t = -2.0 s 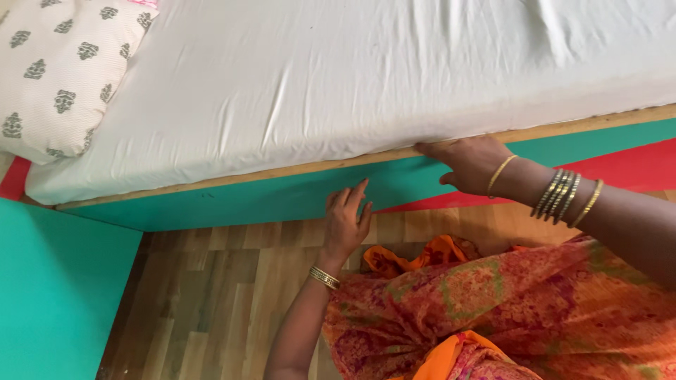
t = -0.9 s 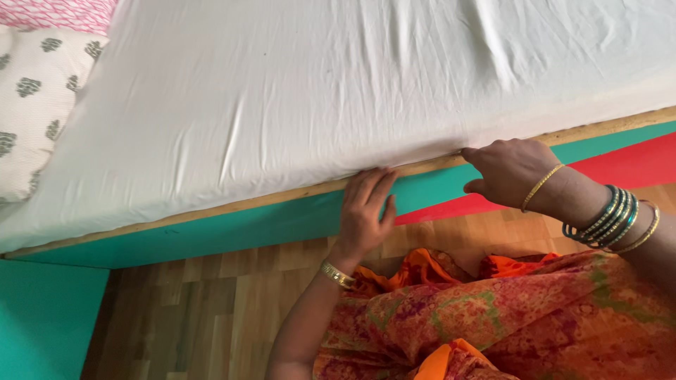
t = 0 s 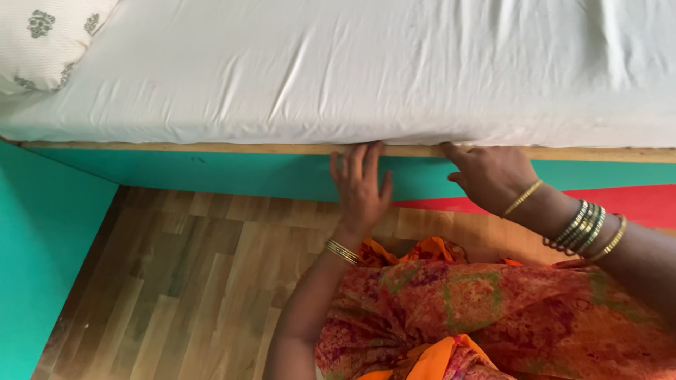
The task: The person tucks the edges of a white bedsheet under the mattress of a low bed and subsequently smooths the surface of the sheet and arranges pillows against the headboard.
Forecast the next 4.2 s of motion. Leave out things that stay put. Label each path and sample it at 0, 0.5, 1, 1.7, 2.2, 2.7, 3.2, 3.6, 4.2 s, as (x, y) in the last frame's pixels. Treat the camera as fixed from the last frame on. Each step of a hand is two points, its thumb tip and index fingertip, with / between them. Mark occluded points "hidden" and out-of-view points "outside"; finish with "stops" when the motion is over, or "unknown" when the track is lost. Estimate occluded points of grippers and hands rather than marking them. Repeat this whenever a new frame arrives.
white bedsheet: (380, 69) (340, 80) (311, 77) (259, 77) (242, 72) (239, 71) (249, 71) (248, 78) (260, 63)
left hand: (391, 170)/(378, 142) (389, 166)/(360, 144) (301, 176)/(263, 147) (280, 181)/(244, 153) (226, 172)/(183, 145) (216, 177)/(179, 149) (168, 176)/(150, 148) (154, 163)/(153, 146) (203, 168)/(201, 149)
right hand: (452, 180)/(447, 142) (405, 168)/(424, 162) (348, 184)/(331, 144) (325, 199)/(315, 150) (230, 184)/(211, 143) (235, 189)/(224, 146) (206, 181)/(186, 147) (191, 182)/(189, 150) (258, 192)/(239, 146)

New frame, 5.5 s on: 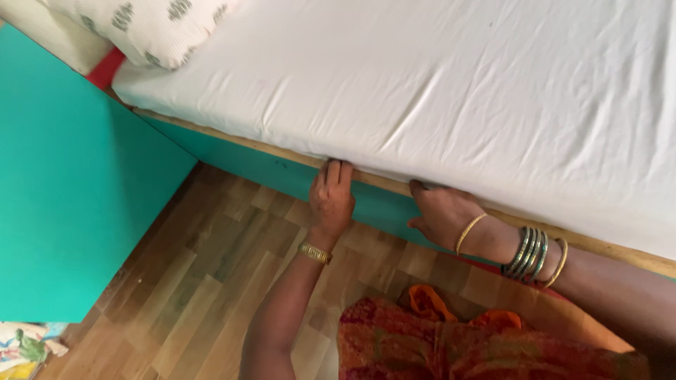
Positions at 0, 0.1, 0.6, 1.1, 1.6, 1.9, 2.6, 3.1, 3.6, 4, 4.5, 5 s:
white bedsheet: (454, 95) (441, 99) (503, 98) (539, 106) (561, 102) (568, 120) (615, 122) (664, 129) outside outside outside outside
left hand: (340, 183)/(348, 165) (343, 176)/(345, 160) (375, 219)/(395, 180) (459, 215)/(467, 206) (482, 256)/(486, 207) (548, 274)/(592, 253) (565, 267)/(621, 248) outside outside outside outside outside
right hand: (409, 225)/(415, 184) (406, 226)/(417, 192) (503, 263)/(501, 206) (519, 268)/(531, 227) (575, 295)/(575, 224) (635, 329)/(656, 259) (658, 345)/outside outside outside outside outside outside

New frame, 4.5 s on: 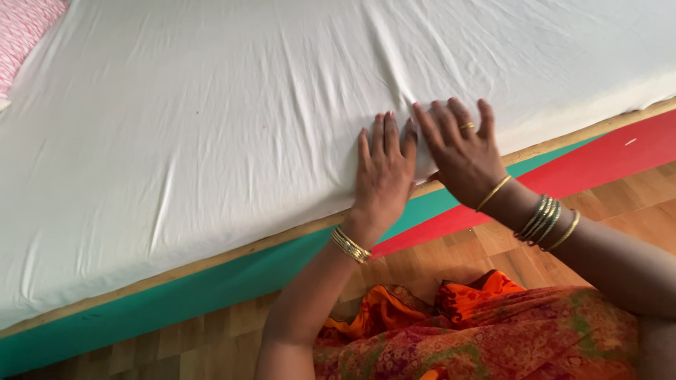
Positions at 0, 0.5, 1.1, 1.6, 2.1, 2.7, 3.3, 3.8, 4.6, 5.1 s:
white bedsheet: (296, 106) (317, 91) (328, 86) (340, 71) (346, 63) (343, 56) (272, 109) (193, 154) (188, 166) (152, 168)
left hand: (407, 171)/(406, 120) (407, 162)/(407, 116) (414, 172)/(401, 116) (435, 160)/(426, 101) (438, 162)/(427, 102) (444, 160)/(432, 103) (411, 170)/(410, 130) (296, 208)/(275, 168) (226, 229)/(209, 195) (218, 234)/(202, 193)
right hand: (428, 167)/(421, 106) (466, 152)/(436, 96) (508, 136)/(491, 76) (517, 124)/(498, 78) (553, 118)/(570, 66) (618, 82)/(637, 23) (499, 149)/(474, 103) (329, 210)/(296, 175) (283, 210)/(236, 191) (262, 224)/(210, 192)

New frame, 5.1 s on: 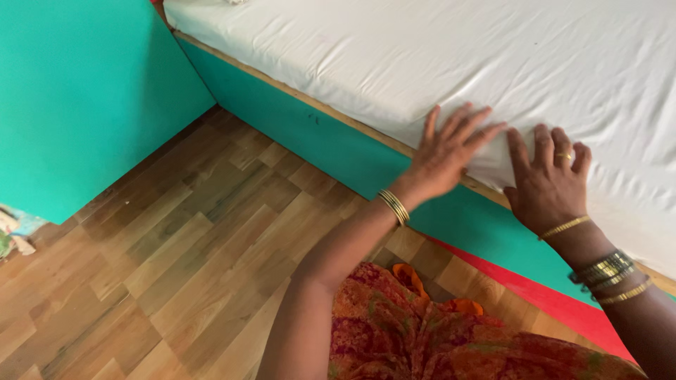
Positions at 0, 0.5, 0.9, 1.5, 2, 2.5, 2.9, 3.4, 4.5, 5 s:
white bedsheet: (496, 74) (484, 82) (504, 86) (483, 71) (468, 70) (471, 70) (467, 68) (600, 89) (632, 154) (663, 160)
left hand: (460, 162)/(506, 126) (469, 164)/(487, 115) (409, 145)/(419, 92) (368, 119)/(388, 82) (359, 106)/(365, 56) (348, 105)/(358, 58) (342, 100)/(351, 56) (425, 145)/(465, 107) (435, 157)/(473, 111) (594, 195)/(608, 108)
right hand: (505, 190)/(513, 131) (522, 163)/(510, 124) (469, 159)/(458, 111) (450, 145)/(442, 101) (414, 127)/(407, 81) (400, 113)/(392, 73) (389, 103)/(384, 68) (488, 177)/(494, 122) (575, 244)/(620, 183) (642, 205)/outside

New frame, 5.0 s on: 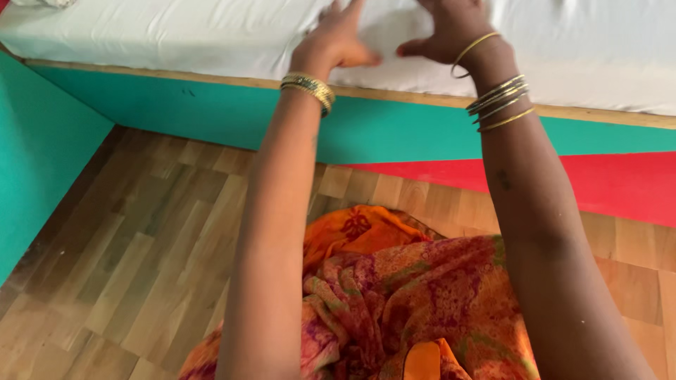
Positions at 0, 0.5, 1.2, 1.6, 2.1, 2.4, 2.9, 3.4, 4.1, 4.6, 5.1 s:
white bedsheet: (391, 37) (391, 37) outside outside (436, 16) stops
left hand: (375, 69)/outside (408, 12)/outside (399, 16)/outside outside outside unknown
right hand: (402, 61)/outside (421, 66)/(442, 13) outside outside outside unknown

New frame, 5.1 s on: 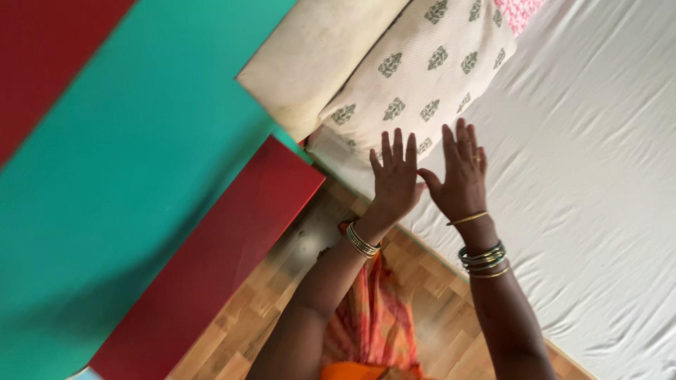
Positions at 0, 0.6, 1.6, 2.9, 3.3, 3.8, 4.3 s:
white bedsheet: (586, 190) (586, 190) (422, 213) (459, 219) (459, 219) (459, 219) (434, 207)
white pillow with green motifs: (423, 76) (398, 98) (401, 127) (419, 100) (410, 106) (417, 107) (412, 115)
left hand: (425, 183)/(411, 133) (403, 133)/(400, 115) (336, 169)/(326, 162) (375, 115)/(370, 95) (372, 122)/(363, 107) (362, 111)/(359, 99) (333, 153)/(326, 142)
right hand: (420, 173)/(447, 126) (396, 139)/(408, 116) (368, 183)/(379, 159) (389, 157)/(410, 138) (376, 165)/(410, 144) (399, 160)/(409, 140) (382, 165)/(407, 144)

